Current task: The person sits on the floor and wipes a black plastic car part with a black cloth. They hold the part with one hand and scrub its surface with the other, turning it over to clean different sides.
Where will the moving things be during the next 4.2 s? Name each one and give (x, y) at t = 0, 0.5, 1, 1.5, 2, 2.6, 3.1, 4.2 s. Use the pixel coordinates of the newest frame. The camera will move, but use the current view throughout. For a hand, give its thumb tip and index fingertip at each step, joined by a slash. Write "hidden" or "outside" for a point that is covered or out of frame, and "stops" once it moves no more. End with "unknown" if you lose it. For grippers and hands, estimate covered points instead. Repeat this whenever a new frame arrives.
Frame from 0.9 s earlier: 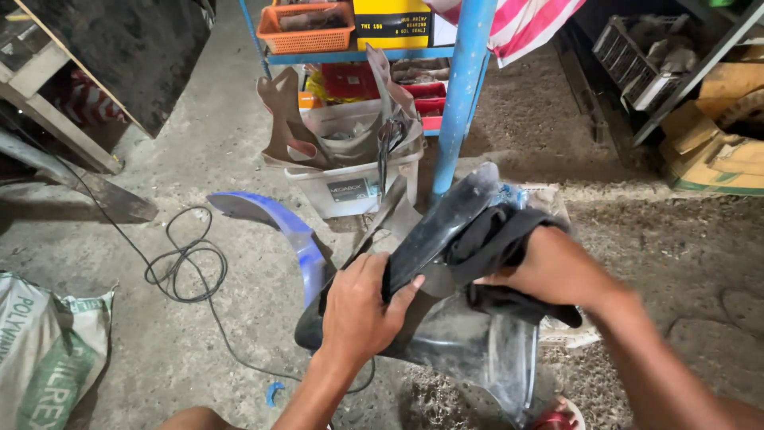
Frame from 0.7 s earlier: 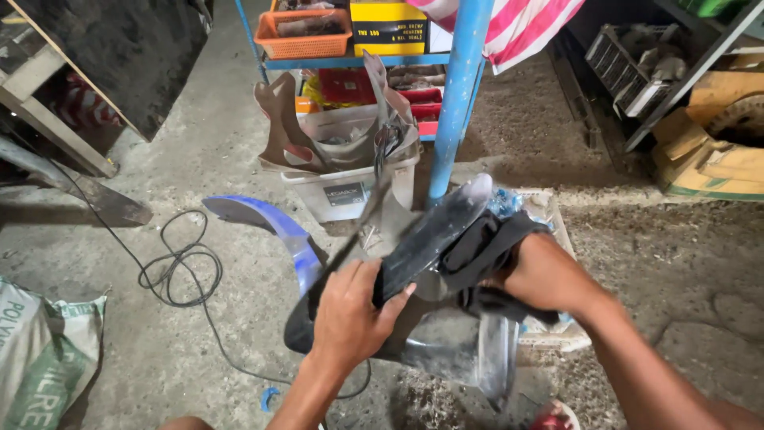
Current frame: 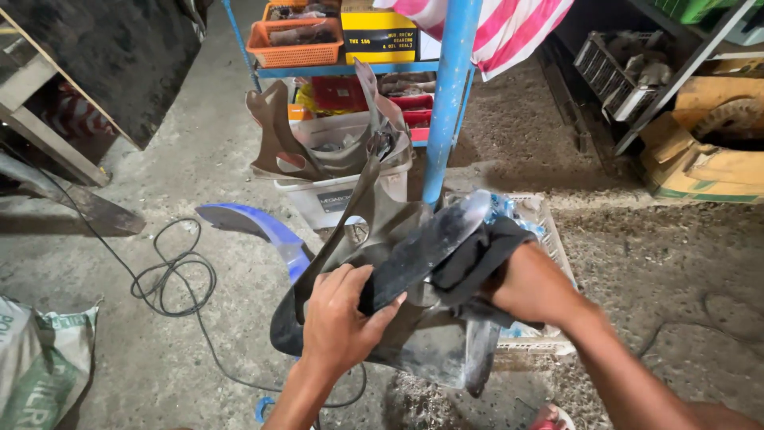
black plastic fairing panel: (403, 293) (423, 295) (413, 291) (421, 276) (452, 291) (448, 306) (390, 258) (388, 229)
black cloth: (480, 263) (555, 204) (487, 250) (544, 220) (542, 197) (527, 199) (492, 263) (400, 318)
left hand: (398, 302)/(375, 273) (386, 291)/(371, 270) (397, 291)/(383, 269) (377, 282)/(361, 260) (402, 316)/(395, 278) (377, 255)/(381, 288) (300, 228)/(336, 234) (289, 247)/(325, 240)
right hand: (490, 260)/(477, 241) (560, 200)/(559, 187) (467, 272)/(473, 257) (545, 244)/(544, 231) (523, 213)/(524, 199) (509, 224)/(502, 209) (488, 316)/(487, 281) (376, 364)/(368, 338)

